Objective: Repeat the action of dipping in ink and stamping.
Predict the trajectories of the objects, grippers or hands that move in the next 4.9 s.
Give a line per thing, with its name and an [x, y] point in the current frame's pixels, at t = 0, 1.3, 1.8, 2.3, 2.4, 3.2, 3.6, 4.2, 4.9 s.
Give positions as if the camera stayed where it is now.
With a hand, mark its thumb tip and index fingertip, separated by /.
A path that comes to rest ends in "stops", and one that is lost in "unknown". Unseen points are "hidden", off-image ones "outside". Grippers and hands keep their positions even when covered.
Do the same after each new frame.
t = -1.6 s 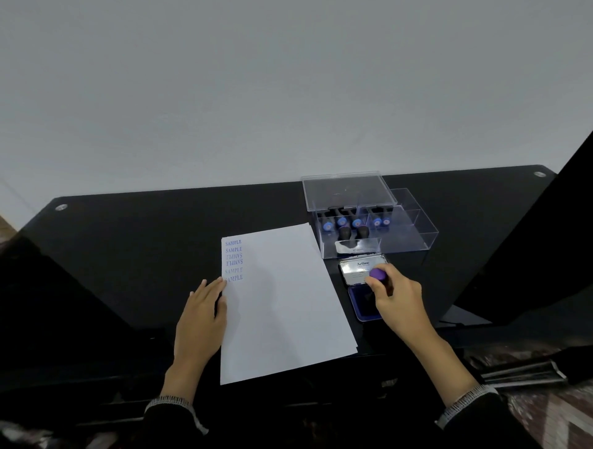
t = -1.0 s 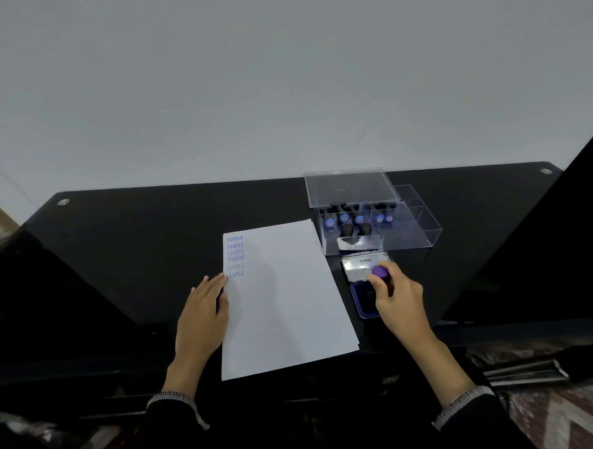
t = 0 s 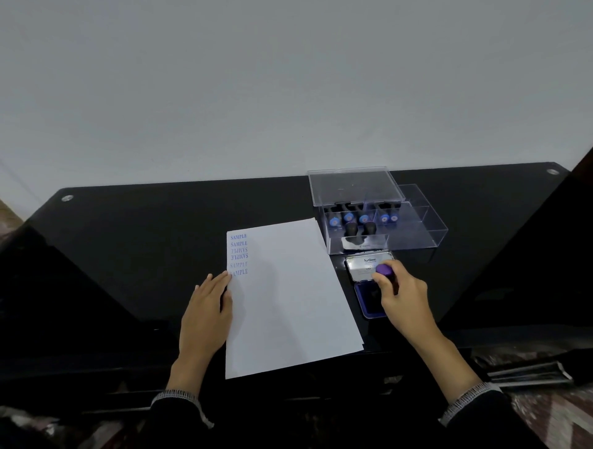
purple-topped black stamp: [385, 277] [247, 261] [236, 267] stops
left hand: [226, 290]/[227, 273] [226, 287]/[226, 275] [224, 288]/[226, 275] [225, 288]/[226, 276] [225, 288]/[226, 276] [239, 304]/[224, 267] [239, 304]/[224, 267] [238, 302]/[225, 267] [213, 275]/[223, 260]
right hand: [378, 273]/[378, 267] [243, 261]/[246, 247] [233, 268]/[234, 255] [233, 269]/[236, 256] [233, 270]/[236, 257] [235, 268]/[237, 255] stops

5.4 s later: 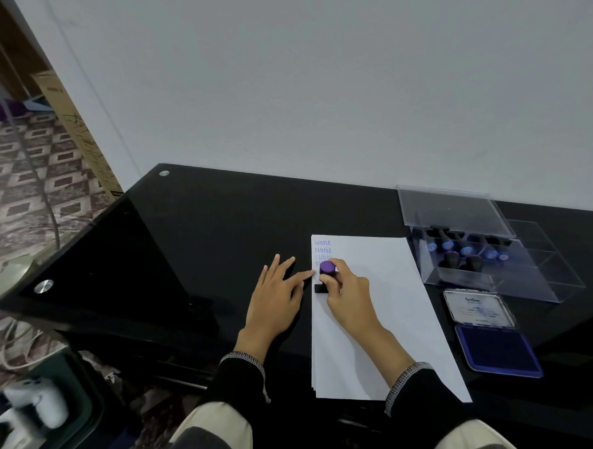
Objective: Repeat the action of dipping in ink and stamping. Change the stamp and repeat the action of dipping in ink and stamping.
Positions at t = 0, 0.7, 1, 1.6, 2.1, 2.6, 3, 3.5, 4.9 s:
purple-topped black stamp: [325, 275] [325, 273] [326, 278] [326, 278] [325, 278] [373, 266] [380, 275] [449, 280] hidden
left hand: [299, 279]/[310, 265] [299, 280]/[310, 266] [299, 280]/[310, 265] [299, 280]/[310, 265] [300, 281]/[310, 266] [298, 279]/[311, 267] [299, 279]/[312, 268] [344, 274]/[351, 261] [413, 236]/[414, 235]
right hand: [326, 273]/[326, 261] [325, 273]/[325, 261] [324, 283]/[327, 264] [324, 282]/[327, 263] [323, 282]/[327, 263] [382, 261]/[377, 257] [388, 271]/[382, 268] [442, 281]/[450, 269] [432, 250]/[436, 249]

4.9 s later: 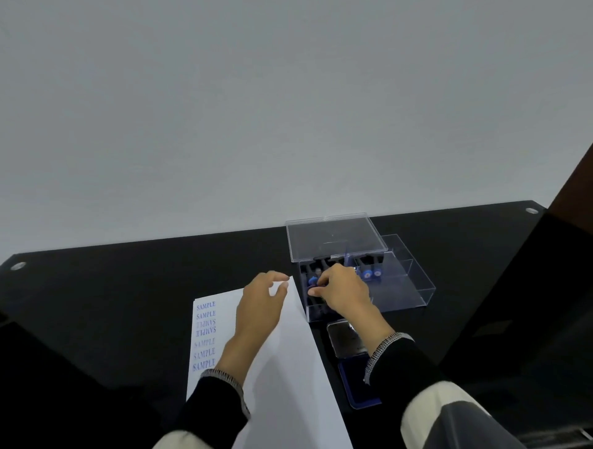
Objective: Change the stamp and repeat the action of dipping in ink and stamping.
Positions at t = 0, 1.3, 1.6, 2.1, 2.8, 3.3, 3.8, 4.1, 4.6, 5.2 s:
blue-topped black stamp: [310, 276] [315, 236] [311, 273] [338, 311] [384, 345] [369, 353] stops
left hand: [284, 280]/[287, 277] [325, 235]/[316, 244] [319, 271]/[322, 270] [346, 321]/[356, 314] [355, 406]/[335, 341] [326, 367]/[320, 335] [201, 350]/[203, 334] [193, 359]/[192, 340] [196, 367]/[192, 345] [197, 366]/[193, 344]
right hand: [309, 286]/[315, 284] [407, 278]/[403, 282] [398, 294]/[393, 285] [356, 323]/[345, 324] [372, 332]/[383, 347] [365, 342]/[370, 352] [369, 351]/[375, 358] [368, 350]/[375, 355] [371, 354]/[376, 360] [369, 357]/[374, 359]

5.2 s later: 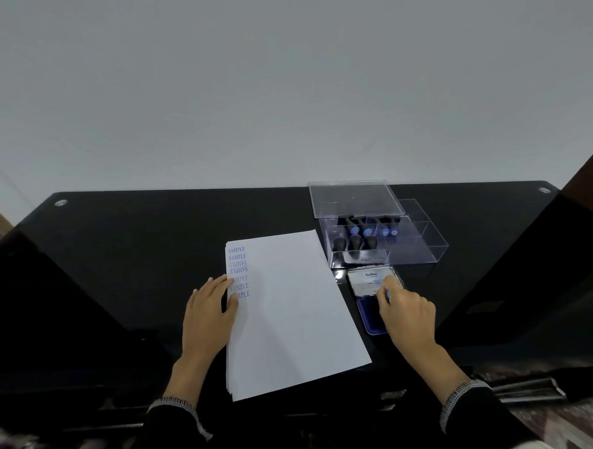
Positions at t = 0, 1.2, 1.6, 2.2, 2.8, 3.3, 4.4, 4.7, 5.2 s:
blue-topped black stamp: [386, 295] [265, 281] [243, 287] [241, 292] [238, 293] [240, 291] [244, 288] [292, 272] [290, 275]
left hand: [235, 293]/[229, 276] [230, 304]/[231, 278] [227, 305]/[229, 277] [225, 305]/[229, 278] [210, 298]/[227, 279] [209, 300]/[226, 279] [217, 291]/[227, 282] stops
right hand: [385, 297]/[389, 297] [260, 279]/[266, 282] [233, 292]/[240, 284] [231, 296]/[238, 286] [230, 297]/[236, 289] [230, 296]/[237, 286] [235, 289]/[243, 290] [290, 263]/[286, 274] [299, 259]/[285, 273]

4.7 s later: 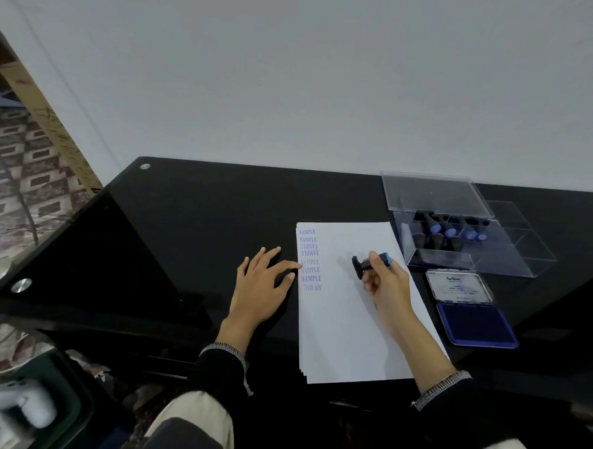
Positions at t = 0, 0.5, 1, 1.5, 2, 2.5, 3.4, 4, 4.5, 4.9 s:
blue-topped black stamp: [371, 264] [368, 266] [473, 279] [538, 328] [503, 315] [493, 316] [493, 313] [484, 304] [462, 310] [421, 278]
left hand: [291, 271]/[299, 264] [291, 272]/[300, 263] [328, 277]/[344, 255] [473, 349]/[443, 292] [467, 342]/[442, 290] [447, 312]/[434, 283] [313, 284]/[311, 268] [317, 285]/[314, 269] [306, 276]/[307, 266] [301, 280]/[302, 265]
right hand: [369, 253]/[364, 265] [379, 251]/[363, 263] [489, 272]/[473, 275] [529, 320]/[528, 329] [491, 313]/[504, 319] [486, 317]/[493, 315] [487, 319]/[495, 315] [473, 303]/[480, 308] [461, 305]/[466, 295] [418, 274]/[426, 278]

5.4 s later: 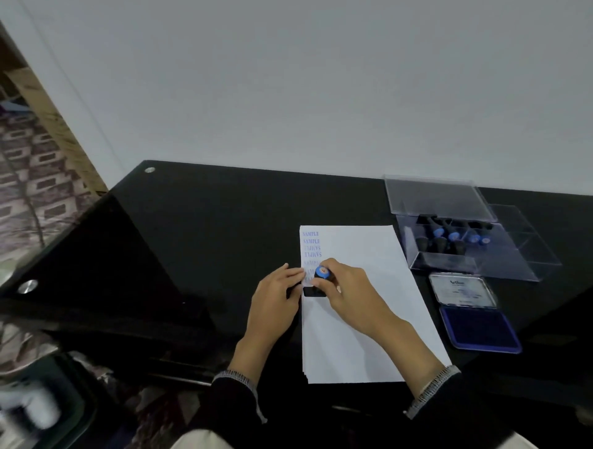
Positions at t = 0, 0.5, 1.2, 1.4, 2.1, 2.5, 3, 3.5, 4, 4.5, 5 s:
blue-topped black stamp: [318, 280] [317, 284] [316, 286] [316, 283] [316, 283] [316, 282] [316, 287] [315, 284] [315, 288] [357, 269] [367, 272]
left hand: [299, 282]/[303, 268] [303, 282]/[303, 268] [297, 281]/[303, 270] [286, 282]/[303, 270] [282, 287]/[301, 269] stops
right hand: [312, 277]/[317, 275] [309, 285]/[316, 279] [308, 287]/[316, 278] [308, 281]/[314, 271] [310, 280]/[317, 273] [310, 278]/[317, 273] [310, 288]/[317, 277] [309, 282]/[315, 273] [310, 289]/[316, 280] [361, 260]/[356, 269] [371, 264]/[367, 268]

